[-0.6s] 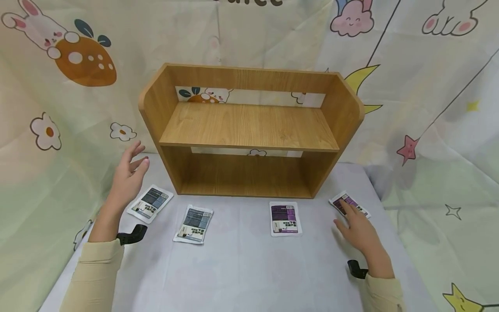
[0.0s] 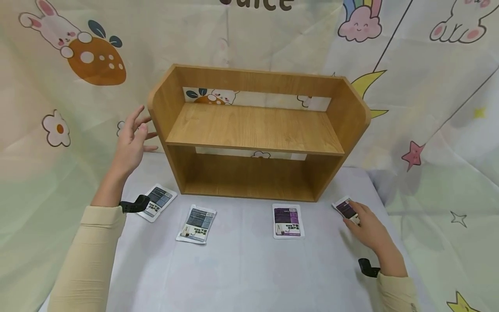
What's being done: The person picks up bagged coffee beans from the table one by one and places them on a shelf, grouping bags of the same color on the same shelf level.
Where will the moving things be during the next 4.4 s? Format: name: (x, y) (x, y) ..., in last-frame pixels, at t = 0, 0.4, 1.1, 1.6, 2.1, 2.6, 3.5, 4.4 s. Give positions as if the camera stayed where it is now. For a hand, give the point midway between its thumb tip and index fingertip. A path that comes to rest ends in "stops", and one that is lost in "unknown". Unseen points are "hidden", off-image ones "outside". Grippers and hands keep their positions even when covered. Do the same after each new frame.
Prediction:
purple coffee bean bag: (351, 212) (351, 212) (351, 212) (351, 212) (350, 213) (344, 217) (334, 211) (315, 202)
left hand: (145, 113) (148, 97) (160, 88) stops
right hand: (349, 211) (351, 208) (349, 206) (354, 205) (352, 211) (347, 213) (339, 202) (319, 193)

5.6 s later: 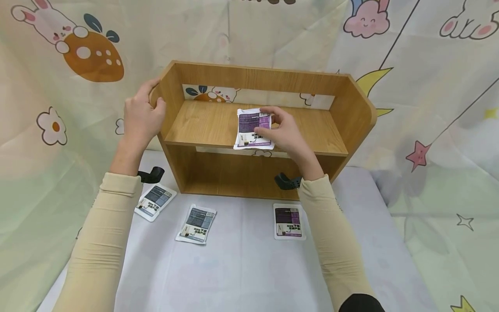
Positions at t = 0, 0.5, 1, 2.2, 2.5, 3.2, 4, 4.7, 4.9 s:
purple coffee bean bag: (254, 129) (230, 117) (220, 116) stops
right hand: (259, 119) (233, 107) (224, 106) (226, 112) (233, 111) (271, 154) (300, 206) (296, 217) (295, 219)

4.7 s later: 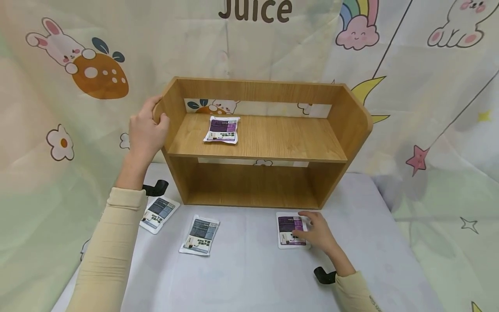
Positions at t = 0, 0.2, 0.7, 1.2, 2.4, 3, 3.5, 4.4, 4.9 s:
purple coffee bean bag: (292, 230) (292, 230) (290, 230) (288, 228) (299, 191) (297, 160) (299, 136) (299, 127) (299, 129)
right hand: (298, 224) (297, 227) (290, 229) (286, 226) (296, 192) (295, 159) (297, 134) (299, 122) (299, 124)

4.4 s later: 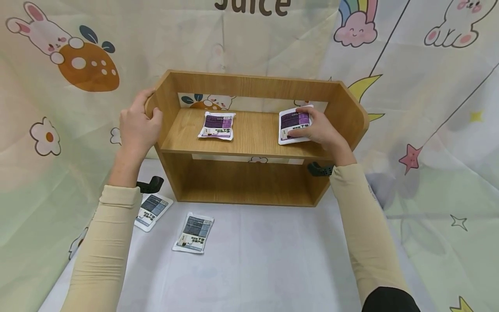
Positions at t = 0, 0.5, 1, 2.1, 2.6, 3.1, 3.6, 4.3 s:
right hand: (295, 119) (295, 121) (297, 123) (309, 112) (351, 87) (361, 105) (359, 114) (361, 115)

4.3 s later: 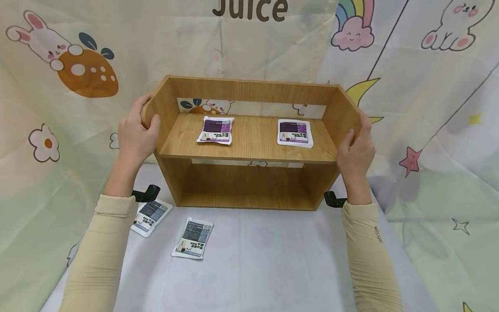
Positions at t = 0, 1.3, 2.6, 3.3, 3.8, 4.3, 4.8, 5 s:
gray-blue coffee bean bag: (150, 217) (150, 217) (156, 222) (189, 211) (210, 196) (214, 184) stops
left hand: (152, 103) (156, 204) (159, 216) (192, 209) (215, 194) (218, 181) stops

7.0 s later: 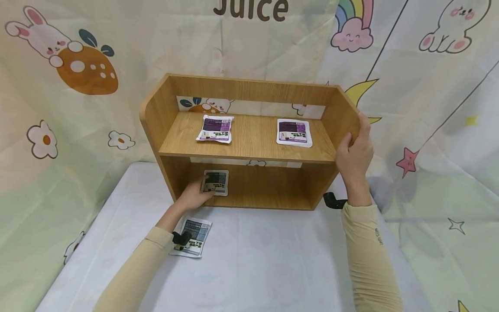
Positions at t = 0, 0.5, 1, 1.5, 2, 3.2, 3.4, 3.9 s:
gray-blue coffee bean bag: (191, 237) (191, 237) (191, 237) (194, 237) (197, 236) (240, 209) (248, 201) (262, 192)
left hand: (211, 184) (205, 207) (199, 226) (197, 230) (203, 236) (247, 208) (254, 201) (268, 190)

